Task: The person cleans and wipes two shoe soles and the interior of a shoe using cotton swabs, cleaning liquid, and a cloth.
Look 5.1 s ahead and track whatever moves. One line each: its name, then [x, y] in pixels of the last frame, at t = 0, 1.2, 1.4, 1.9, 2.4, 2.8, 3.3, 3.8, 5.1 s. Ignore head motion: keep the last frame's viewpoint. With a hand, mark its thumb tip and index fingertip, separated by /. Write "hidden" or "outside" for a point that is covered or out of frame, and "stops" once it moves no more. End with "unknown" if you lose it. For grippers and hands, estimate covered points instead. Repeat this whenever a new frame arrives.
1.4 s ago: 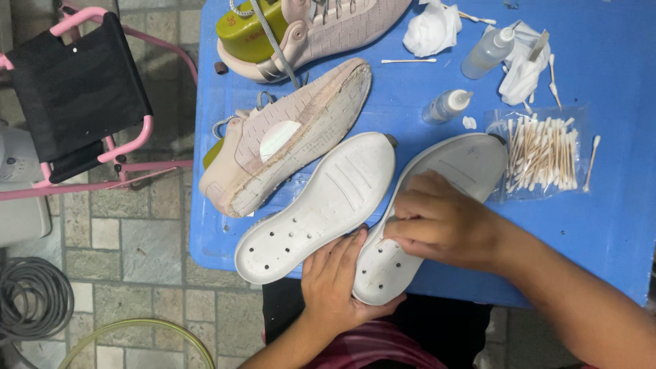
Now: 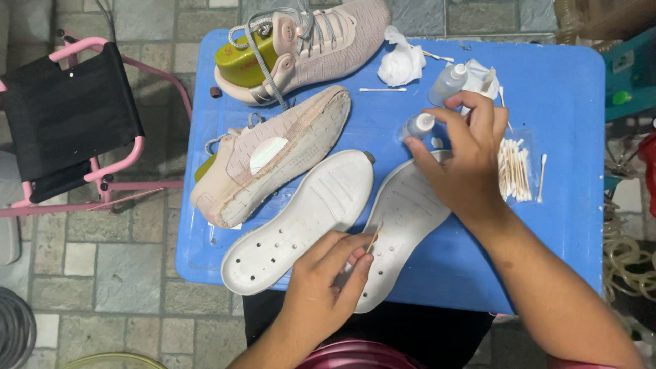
wooden cotton swab: [374, 239] [383, 214] [383, 215] [380, 214] [371, 224] [366, 253] [357, 247] [391, 230] [383, 236]
small clear squeeze bottle with nozzle: [416, 128] [447, 205] [447, 207] [444, 205] [440, 183] [428, 128] [424, 139] stops
left hand: [368, 257]/[373, 238] [379, 237]/[384, 222] [378, 237]/[385, 222] [376, 234]/[381, 219] [371, 244]/[373, 230] [367, 277]/[359, 257] [359, 267]/[354, 256] [389, 247]/[378, 238] [381, 325]/[349, 246]
right hand: [409, 147]/[432, 109] [440, 225]/[435, 185] [440, 226]/[435, 186] [436, 226]/[434, 186] [427, 210]/[428, 170] [420, 140]/[441, 117] [428, 173]/[472, 130] [398, 244]/[392, 231] [383, 254]/[372, 248]

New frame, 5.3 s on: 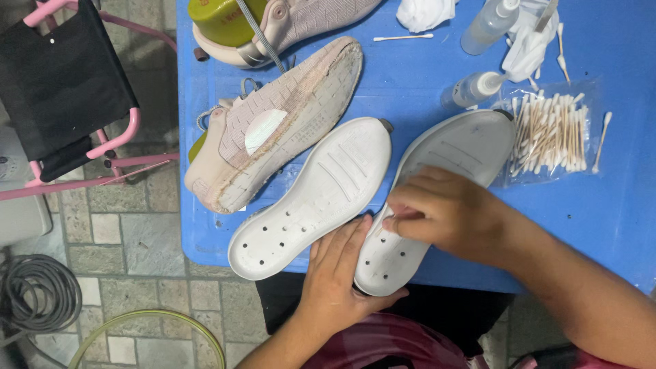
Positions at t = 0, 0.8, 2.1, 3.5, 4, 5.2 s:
wooden cotton swab: [402, 216] [402, 218] [402, 215] [406, 208] [389, 234] hidden
right hand: [399, 228]/[399, 221] [397, 230]/[406, 225] [400, 224]/[413, 221] [399, 230]/[407, 227] [392, 242]/[407, 237] [381, 266]/[396, 261]

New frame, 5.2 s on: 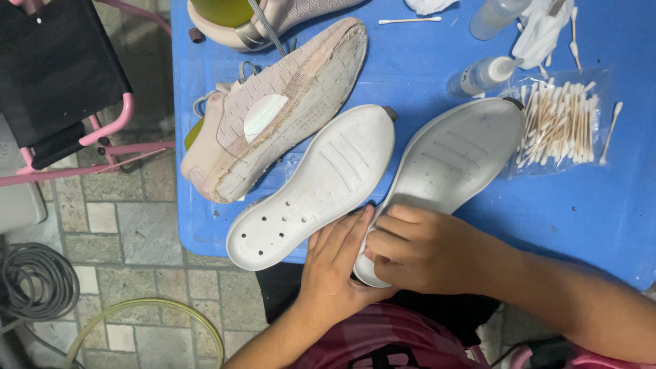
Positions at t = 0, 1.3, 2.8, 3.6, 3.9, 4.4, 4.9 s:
small clear squeeze bottle with nozzle: [481, 77] [481, 77] [481, 77] [473, 175] [470, 175] [474, 176] [475, 175]
left hand: [400, 283]/[369, 207] [402, 281]/[370, 208] [393, 208]/[401, 196] [393, 200]/[396, 195] [395, 201]/[397, 194] stops
right hand: [381, 259]/[396, 255] [378, 257]/[393, 253] [468, 94]/[520, 44] [463, 190]/[459, 151] [462, 192]/[457, 152] [464, 190]/[461, 152] [466, 186]/[462, 150]

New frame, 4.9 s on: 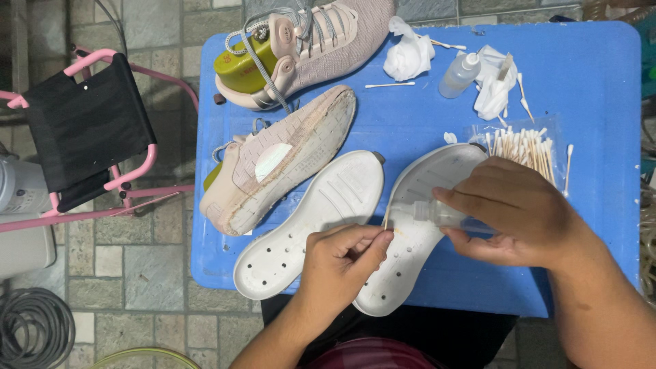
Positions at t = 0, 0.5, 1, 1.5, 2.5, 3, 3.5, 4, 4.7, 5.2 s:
wooden cotton swab: [386, 220] [378, 242] [361, 254] [377, 266] [363, 270] [365, 267] [367, 263] [369, 259] [362, 278] [371, 255]
small clear squeeze bottle with nozzle: [448, 213] [475, 120] [453, 128] stops
left hand: [389, 241]/[390, 234] [381, 257]/[382, 244] [375, 258]/[365, 248] [366, 278]/[351, 246] [385, 312]/[358, 241] stops
right hand: [447, 226]/[439, 193] [458, 138]/[481, 108] [446, 165]/[491, 120] [402, 261]/[395, 255] [382, 276]/[373, 265] [374, 269]/[374, 257] [379, 269]/[378, 261] [381, 269]/[378, 260] [377, 277]/[376, 269] [385, 264]/[381, 253]

